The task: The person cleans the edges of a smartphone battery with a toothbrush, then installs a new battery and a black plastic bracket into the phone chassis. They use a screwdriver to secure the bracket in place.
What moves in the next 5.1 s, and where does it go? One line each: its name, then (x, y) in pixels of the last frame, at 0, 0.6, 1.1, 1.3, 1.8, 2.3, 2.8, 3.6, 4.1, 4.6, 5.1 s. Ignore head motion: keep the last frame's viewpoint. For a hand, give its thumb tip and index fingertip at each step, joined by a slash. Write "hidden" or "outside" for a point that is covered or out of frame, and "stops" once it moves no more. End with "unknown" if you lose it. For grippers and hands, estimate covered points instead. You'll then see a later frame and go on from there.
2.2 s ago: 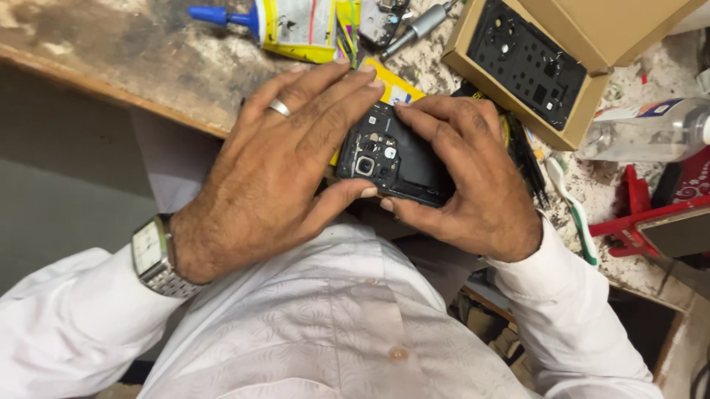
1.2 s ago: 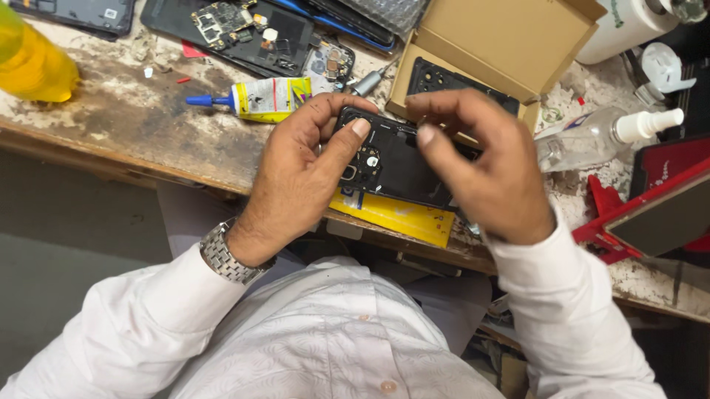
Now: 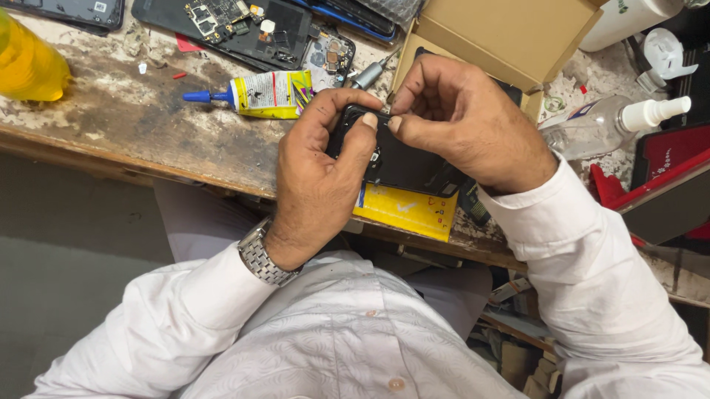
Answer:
opened black smartphone: (402, 158) (403, 159) (408, 157) (406, 153) (411, 156) (411, 156) (400, 150) (385, 165) (383, 167) (388, 170) (381, 176)
left hand: (372, 123)/(378, 109) (362, 111)/(376, 104) (359, 103)/(372, 94) (358, 101)/(371, 92) (359, 103)/(370, 96) (363, 118)/(371, 65) (352, 118)/(370, 86) (355, 134)/(370, 105) (349, 142)/(343, 114) (353, 193)/(366, 159) (345, 200)/(362, 169)
right hand: (398, 130)/(401, 114) (395, 125)/(404, 103) (392, 119)/(397, 94) (395, 119)/(405, 104) (402, 119)/(406, 106) (400, 123)/(410, 107) (451, 169)/(464, 170) (427, 215)/(443, 199) (419, 215)/(423, 192) (416, 216)/(419, 191) (500, 190)/(503, 179)

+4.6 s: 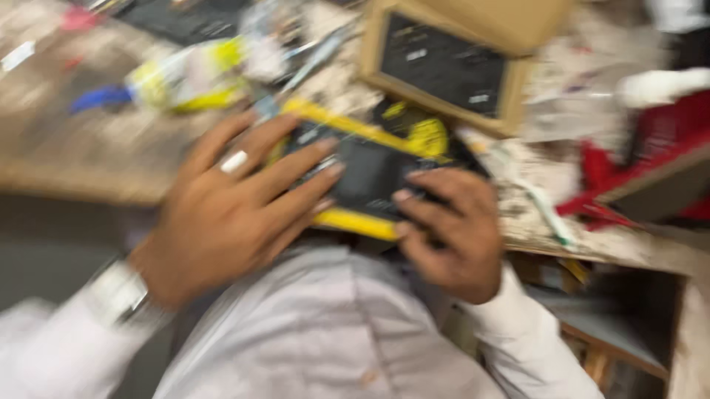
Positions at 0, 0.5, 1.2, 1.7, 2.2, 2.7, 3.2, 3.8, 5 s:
opened black smartphone: (366, 175) (358, 182) (372, 186) (367, 181) (350, 173) (343, 169) (334, 170) (327, 169) (325, 181)
silver precision screwdriver: (316, 58) (316, 58) (375, 53) (431, 48) (413, 192) (379, 196) (366, 201) (352, 201) (339, 198)
left hand: (324, 208)/(337, 168) (316, 213)/(334, 177) (318, 218)/(335, 178) (315, 215)/(328, 175) (307, 224)/(314, 198) (295, 219)/(300, 205) (293, 223)/(299, 204) (317, 222)/(302, 160) (296, 195)/(294, 152)
right hand: (402, 224)/(404, 198) (500, 190)/(503, 179) (334, 91)/(317, 69) (459, 65)/(486, 24) (413, 205)/(466, 188) (384, 204)/(413, 189) (372, 203)/(394, 195) (361, 209)/(386, 188) (359, 210)/(379, 184)

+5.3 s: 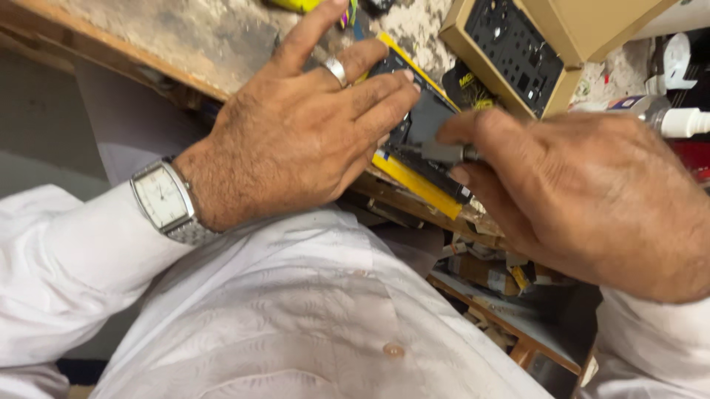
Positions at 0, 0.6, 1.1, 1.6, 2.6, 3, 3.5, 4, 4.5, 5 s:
opened black smartphone: (424, 124) (428, 125) (421, 127) (422, 137) (422, 136) (426, 136) (429, 132) (430, 131) (428, 134) (415, 142)
silver precision screwdriver: (449, 152) (454, 144) (495, 129) (438, 125) (428, 118) (430, 121) (417, 108) (525, 75) (521, 75) (631, 149)
left hand: (391, 129)/(410, 78) (385, 126)/(402, 81) (378, 140)/(420, 60) (374, 149)/(393, 33) (376, 144)/(391, 33) (376, 146)/(395, 32) (374, 146)/(396, 32) (374, 148)/(397, 36) (392, 161)/(407, 79) (380, 169)/(396, 95)
right hand: (453, 164)/(481, 140) (462, 153)/(489, 128) (482, 138)/(497, 111) (445, 131)/(438, 112) (439, 134)/(475, 113) (439, 128)/(472, 104) (435, 124)/(477, 104) (513, 76)/(524, 60) (531, 77)/(540, 66) (633, 143)/(637, 141)

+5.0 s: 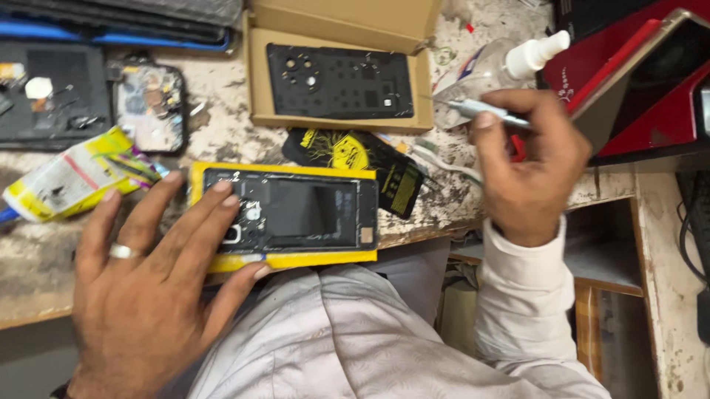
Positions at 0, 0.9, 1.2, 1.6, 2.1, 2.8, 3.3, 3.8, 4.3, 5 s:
opened black smartphone: (288, 212) (284, 209) (304, 209) (304, 209) (304, 209) (289, 207) (274, 211) (276, 208) stops
silver precision screwdriver: (488, 112) (444, 107) (468, 138) (424, 206) (419, 210) (375, 200) (253, 239) (253, 237) (262, 231) (261, 229)
left hand: (256, 262)/(227, 200) (266, 257)/(238, 202) (291, 225)/(292, 190) (324, 233)/(331, 197) (325, 228)/(322, 212) (258, 264)/(235, 226) (249, 269)/(216, 220) (250, 259)/(217, 217) stops
right hand: (485, 106)/(490, 101) (446, 112)/(452, 99) (468, 138)/(473, 131) (431, 203)/(432, 198) (421, 211)/(430, 198) (382, 197)/(389, 193) (273, 233)/(250, 230) (267, 246)/(255, 222) (279, 243)/(266, 205) (284, 235)/(257, 217)

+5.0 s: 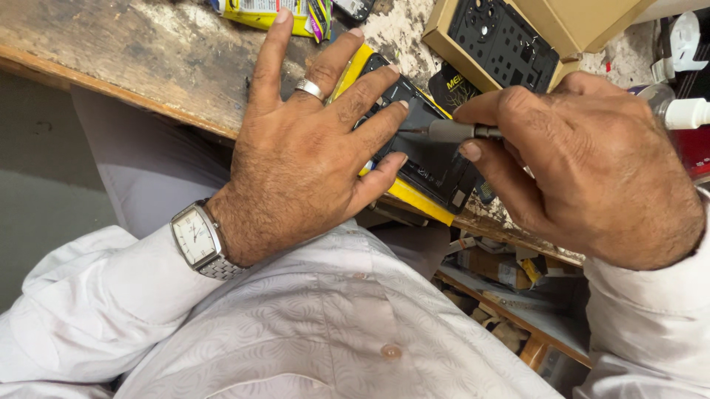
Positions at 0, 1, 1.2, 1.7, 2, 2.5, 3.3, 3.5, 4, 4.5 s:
silver precision screwdriver: (457, 132) (443, 134) (444, 134) (446, 133) (445, 133) (444, 131) (448, 131) (451, 133) stops
left hand: (395, 160)/(387, 111) (394, 159)/(389, 110) (393, 158)/(387, 111) (392, 159)/(385, 112) (392, 157)/(384, 110) (393, 159)/(387, 110) (394, 158)/(384, 128) (395, 157)/(366, 145) (397, 159)/(386, 100) (396, 158)/(387, 100)
right hand: (469, 148)/(472, 117) (489, 153)/(455, 130) (485, 152)/(457, 131) (487, 153)/(461, 128) (487, 150)/(461, 127) (487, 145)/(457, 125) (488, 147)/(464, 123) (492, 147)/(467, 123) (492, 149)/(475, 126) (489, 150)/(466, 127)

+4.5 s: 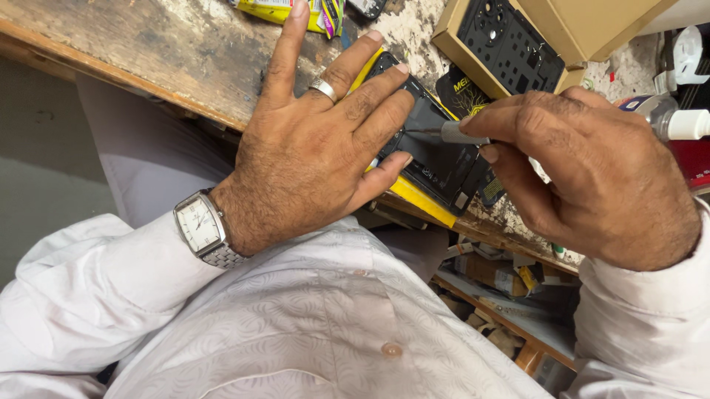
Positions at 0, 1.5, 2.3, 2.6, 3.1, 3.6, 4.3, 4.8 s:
opened black smartphone: (419, 134) (423, 129) (444, 131) (456, 137) (455, 137) (497, 135) (497, 167) (497, 167)
silver precision screwdriver: (458, 133) (463, 128) (586, 124) (624, 123) (590, 125) (624, 159) (564, 190) (559, 193)
left hand: (401, 156)/(393, 98) (405, 154)/(395, 89) (422, 160)/(422, 90) (415, 158)/(411, 88) (409, 159)/(413, 89) (455, 147)/(474, 102) (497, 157)/(498, 143) (485, 156)/(486, 151)
right hand: (492, 149)/(471, 126) (464, 141)/(496, 112) (463, 156)/(493, 141) (599, 119)/(618, 108) (586, 121)/(598, 120) (611, 151)/(631, 153) (555, 188)/(576, 184) (543, 189)/(565, 189)

